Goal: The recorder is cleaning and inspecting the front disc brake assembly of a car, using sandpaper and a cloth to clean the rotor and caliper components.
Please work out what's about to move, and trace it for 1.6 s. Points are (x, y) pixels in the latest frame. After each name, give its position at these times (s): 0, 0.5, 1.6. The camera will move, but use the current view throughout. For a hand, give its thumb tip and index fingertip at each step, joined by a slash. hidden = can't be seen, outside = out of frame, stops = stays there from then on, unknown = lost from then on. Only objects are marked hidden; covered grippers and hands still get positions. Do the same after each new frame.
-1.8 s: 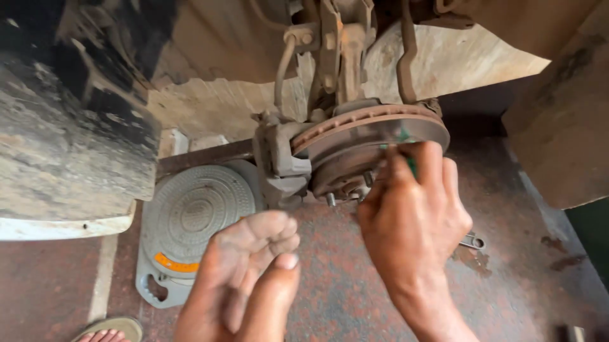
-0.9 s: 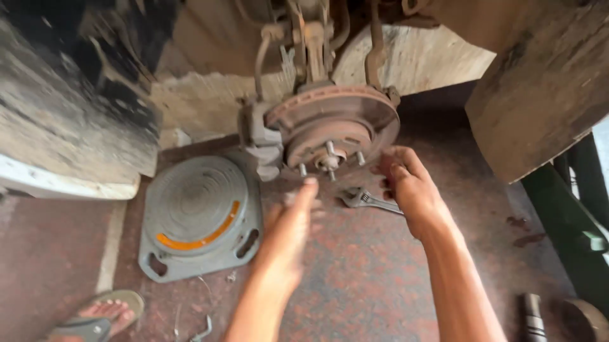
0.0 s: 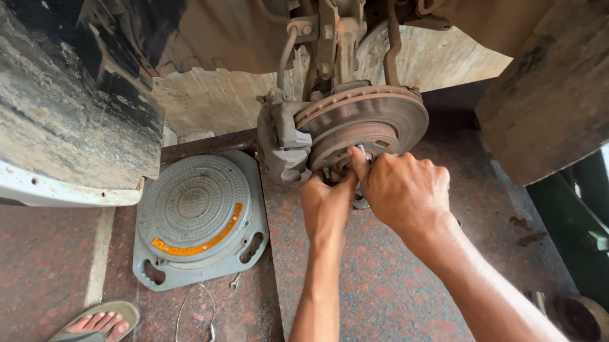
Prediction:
left hand: (357, 166)/(354, 178) (375, 162)/(349, 173) (354, 306)/(332, 283)
right hand: (351, 154)/(387, 195) (379, 167)/(389, 184) (387, 138)/(380, 121)

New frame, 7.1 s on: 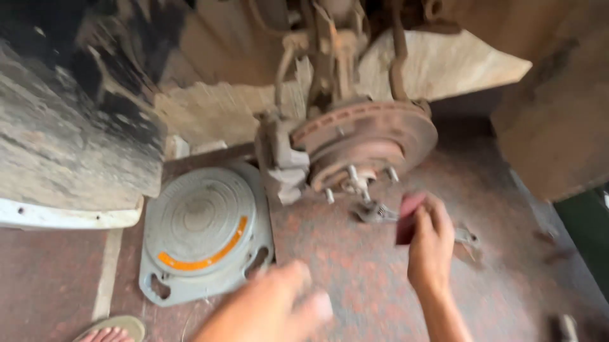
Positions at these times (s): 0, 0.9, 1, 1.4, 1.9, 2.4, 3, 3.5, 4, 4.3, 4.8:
green-backed red sandpaper: (408, 219) hidden hidden hidden (385, 154) (337, 158) (385, 183) (394, 181) (392, 180) (349, 150) (411, 220)
rusty brake rotor: (364, 147) (353, 156) (354, 158) (355, 160) (348, 151) (351, 146) (351, 149) (354, 154) (348, 154) (347, 147) (350, 154)
left hand: (310, 294)/(300, 286) (300, 205)/(362, 197) (302, 207)/(363, 203) (321, 192)/(334, 209) (322, 190)/(343, 200) (320, 194)/(339, 191) (324, 192)/(340, 200) (324, 192)/(342, 200) (318, 194)/(335, 202) (318, 193)/(334, 203) (321, 188)/(335, 201)
right hand: (415, 212)/(406, 204) (320, 189)/(370, 203) (324, 187)/(374, 204) (379, 181)/(382, 209) (395, 167)/(395, 153) (339, 199)/(316, 172) (398, 180)/(394, 167) (400, 179)/(396, 165) (396, 178)/(391, 166) (360, 178)/(339, 159) (414, 180)/(393, 185)

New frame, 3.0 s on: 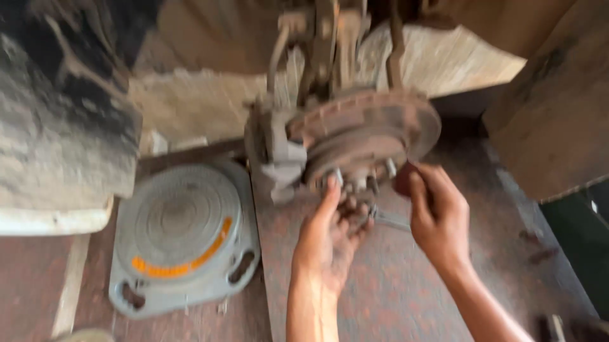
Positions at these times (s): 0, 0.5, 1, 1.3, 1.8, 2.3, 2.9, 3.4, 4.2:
green-backed red sandpaper: (403, 179) (415, 176) (412, 175) (371, 138) (426, 220) (383, 205) (436, 199) (342, 141) (413, 145)
rusty brake rotor: (364, 140) (367, 144) (360, 144) (359, 136) (362, 144) (368, 140) (351, 134) (354, 127) (364, 139)
left hand: (334, 186)/(350, 196) (334, 186)/(353, 196) (328, 188)/(345, 198) (327, 187)/(343, 199) (332, 182)/(346, 197) (341, 180)/(352, 192) (362, 184)/(350, 198) (376, 209)/(343, 196) (352, 219)/(351, 218)
right hand: (419, 176)/(414, 161) (421, 175)/(418, 159) (416, 174)/(412, 160) (381, 172)/(360, 148) (432, 177)/(406, 181) (394, 162)/(393, 214) (456, 182)/(432, 182) (361, 178)/(328, 144) (417, 165)/(413, 144)

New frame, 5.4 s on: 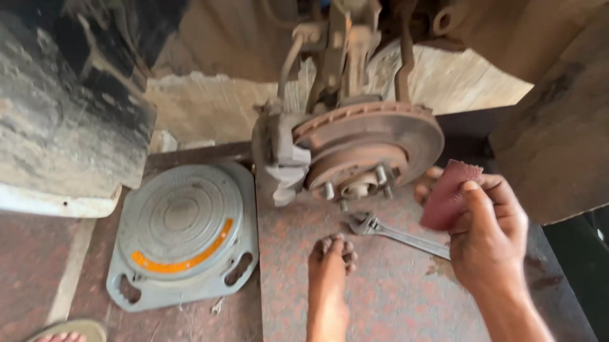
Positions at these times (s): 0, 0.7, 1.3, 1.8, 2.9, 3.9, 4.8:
green-backed red sandpaper: (449, 195) (384, 145) (392, 144) (399, 144) (415, 159) (416, 188) (413, 224)
left hand: (340, 236)/(348, 239) (343, 241)/(351, 248) (340, 232)/(348, 240) (332, 228)/(340, 227) (322, 221)/(345, 225) (311, 193)/(354, 213) (309, 191)/(339, 207)
right hand: (464, 184)/(455, 183) (400, 155)/(396, 137) (377, 180)/(341, 149) (392, 159)/(387, 144) (416, 165)/(426, 165) (406, 174)/(416, 174) (366, 175)/(386, 208)

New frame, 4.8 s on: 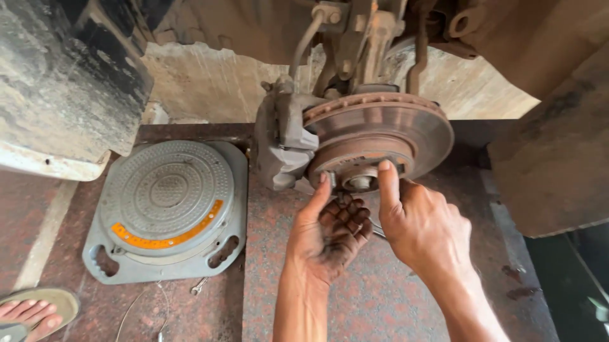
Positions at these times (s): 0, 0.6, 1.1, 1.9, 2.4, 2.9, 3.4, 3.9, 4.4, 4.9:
green-backed red sandpaper: (421, 221) (416, 243) (429, 149) (386, 133) (394, 126) (382, 110) (402, 245) (404, 208) (407, 167) (411, 121)
rusty brake rotor: (376, 143) (376, 142) (378, 138) (372, 131) (372, 131) (372, 131) (367, 140) (366, 140) stops
left hand: (323, 176)/(349, 197) (391, 176)/(341, 179) (359, 177)/(330, 202) (325, 182)/(360, 200) (325, 181)/(353, 195) (320, 181)/(350, 196) (312, 177)/(350, 198) (341, 167)/(345, 181) (345, 187)/(342, 201) (334, 185)/(346, 199)
right hand: (383, 167)/(395, 203) (417, 199)/(403, 199) (427, 158)/(438, 145) (402, 146)/(407, 129) (390, 138)/(399, 121) (378, 149)/(372, 132) (406, 177)/(407, 176) (382, 172)/(375, 206) (424, 153)/(427, 129) (396, 129)/(397, 119)

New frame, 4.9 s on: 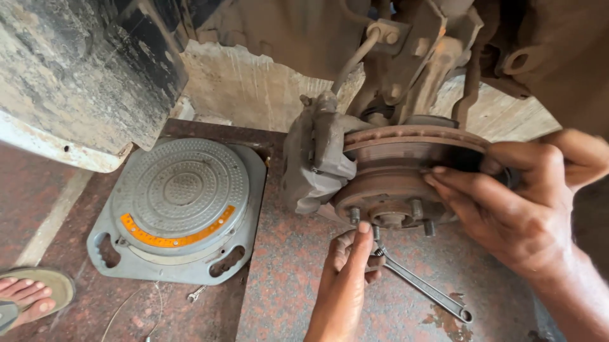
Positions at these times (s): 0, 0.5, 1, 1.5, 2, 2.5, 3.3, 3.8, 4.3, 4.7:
green-backed red sandpaper: (457, 173) (448, 171) (440, 168) (467, 187) (440, 241) (405, 247) (449, 194) (488, 224) (432, 172) (435, 173)
left hand: (361, 226)/(368, 238) (332, 220)/(371, 238) (342, 224)/(385, 249) (332, 227)/(376, 248) (332, 219)/(376, 245) (361, 212)/(369, 226) (370, 241)/(378, 267) (356, 243)/(373, 267) (335, 242)/(352, 268) (358, 246)/(367, 269)
right hand: (437, 178)/(442, 169) (440, 192)/(444, 179) (410, 186)/(408, 179) (447, 215)/(438, 191) (424, 217)/(425, 240) (407, 218)/(397, 251) (475, 213)/(477, 195) (463, 205)/(485, 192) (432, 179)/(442, 162) (430, 184)/(432, 171)

